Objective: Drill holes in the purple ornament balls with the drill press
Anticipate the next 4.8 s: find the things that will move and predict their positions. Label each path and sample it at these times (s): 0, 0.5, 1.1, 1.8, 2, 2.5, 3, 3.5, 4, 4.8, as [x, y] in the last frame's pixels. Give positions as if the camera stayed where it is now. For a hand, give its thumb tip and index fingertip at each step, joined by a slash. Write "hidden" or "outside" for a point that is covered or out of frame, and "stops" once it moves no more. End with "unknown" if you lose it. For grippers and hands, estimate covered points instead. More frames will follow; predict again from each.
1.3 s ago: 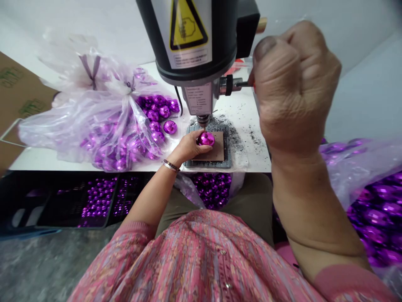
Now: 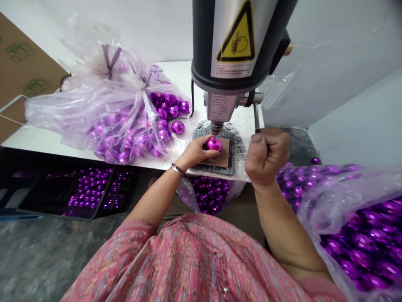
drill press lever with red knob: [263, 147] [299, 85] [293, 95] [289, 101] [291, 99] [289, 100] [290, 125] [275, 139] [266, 146] [298, 90]
shiny purple ornament ball: [214, 145] [212, 172] hidden hidden hidden hidden hidden hidden hidden hidden
shiny purple ornament ball: [178, 128] [178, 128] [184, 129] [205, 144] [207, 144] [212, 145] [215, 144] [215, 145] [214, 144] [208, 172]
left hand: [217, 153]/[216, 138] [214, 179]/[214, 163] [189, 127]/[188, 124] [207, 145]/[206, 135] [211, 146]/[209, 137] [215, 151]/[213, 137] [218, 152]/[218, 140] [218, 152]/[215, 144] [219, 152]/[215, 144] [213, 183]/[213, 161]
right hand: [257, 138]/[256, 143] [320, 29]/[314, 75] [317, 44]/[314, 90] [318, 49]/[304, 95] [318, 51]/[317, 93] [306, 49]/[310, 94] [268, 108]/[276, 126] [262, 128]/[255, 134] [264, 134]/[258, 141] [318, 40]/[316, 78]

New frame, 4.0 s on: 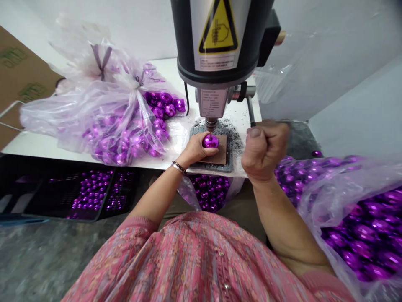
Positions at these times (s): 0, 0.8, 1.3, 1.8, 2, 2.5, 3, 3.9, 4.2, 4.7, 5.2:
drill press lever with red knob: [259, 143] [287, 84] [283, 90] [280, 97] [280, 98] [277, 101] [275, 100] [274, 103] [279, 125] [264, 137] [271, 110]
shiny purple ornament ball: [210, 143] [199, 175] [199, 189] hidden hidden hidden hidden hidden hidden hidden hidden
shiny purple ornament ball: hidden hidden hidden hidden [169, 123] [192, 138] [203, 142] [210, 142] stops
left hand: [216, 150]/[212, 143] [211, 181]/[210, 159] [211, 192]/[209, 166] unknown
right hand: [256, 130]/[251, 138] [305, 30]/[304, 70] unknown

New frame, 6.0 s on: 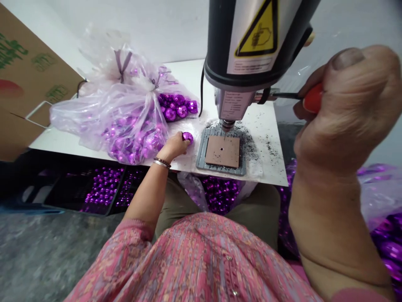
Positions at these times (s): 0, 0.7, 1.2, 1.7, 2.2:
drill press lever with red knob: [314, 98] [310, 103] [308, 105] [306, 110] [295, 132]
shiny purple ornament ball: [187, 138] [211, 143] [217, 143] [223, 144] [224, 144]
left hand: [189, 143]/[188, 138] [212, 146]/[210, 133] [218, 149]/[216, 135] [224, 152]/[224, 139] [226, 153]/[223, 138]
right hand: [359, 46]/[315, 99] [335, 53]/[319, 95] [328, 59]/[313, 102] [319, 73]/[306, 108] [282, 119]/[273, 131]

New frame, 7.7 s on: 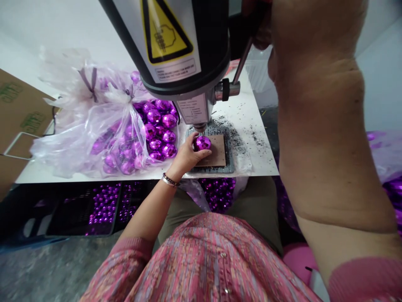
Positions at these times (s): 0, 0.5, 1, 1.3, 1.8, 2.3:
drill press lever with red knob: hidden hidden [276, 72] [271, 115] [262, 133] [251, 142]
left hand: [210, 151]/[202, 134] [214, 151]/[207, 136] [216, 151]/[208, 142] stops

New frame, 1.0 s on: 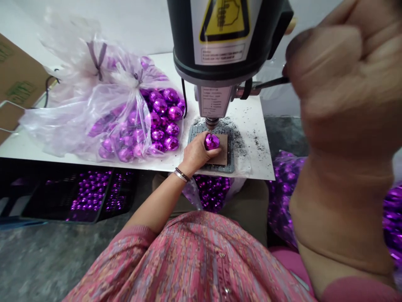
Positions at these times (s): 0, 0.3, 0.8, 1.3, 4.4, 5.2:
drill press lever with red knob: [311, 74] [295, 116] [280, 134] [266, 141] hidden [274, 140]
shiny purple ornament ball: [171, 144] [171, 144] [171, 144] [171, 144] [211, 143] [210, 144]
right hand: [307, 46]/[290, 79] [275, 106]/[271, 116] [259, 127]/[261, 133] [263, 133]/[257, 136] unknown

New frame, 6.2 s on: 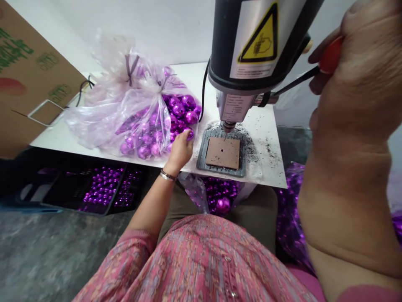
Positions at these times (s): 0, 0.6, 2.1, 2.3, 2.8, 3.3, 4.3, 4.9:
drill press lever with red knob: [332, 55] [330, 66] [323, 70] [332, 78] [319, 115] [297, 136] [285, 144] [330, 67]
shiny purple ornament ball: [188, 136] [196, 138] [221, 145] [222, 146] [224, 146] [224, 146] [224, 146] [226, 178]
left hand: [193, 143]/[195, 131] [199, 146]/[197, 130] [222, 155]/[224, 137] [225, 155]/[226, 139] [226, 155]/[225, 140] [226, 154]/[226, 141] [228, 154]/[226, 144] [228, 189]/[231, 161]
right hand: outside/[327, 43] [358, 7]/[329, 55] outside/[341, 60] [323, 40]/[343, 74] [301, 98]/[304, 112] [285, 122]/[272, 134] [287, 126]/[269, 138] [336, 14]/[312, 69]

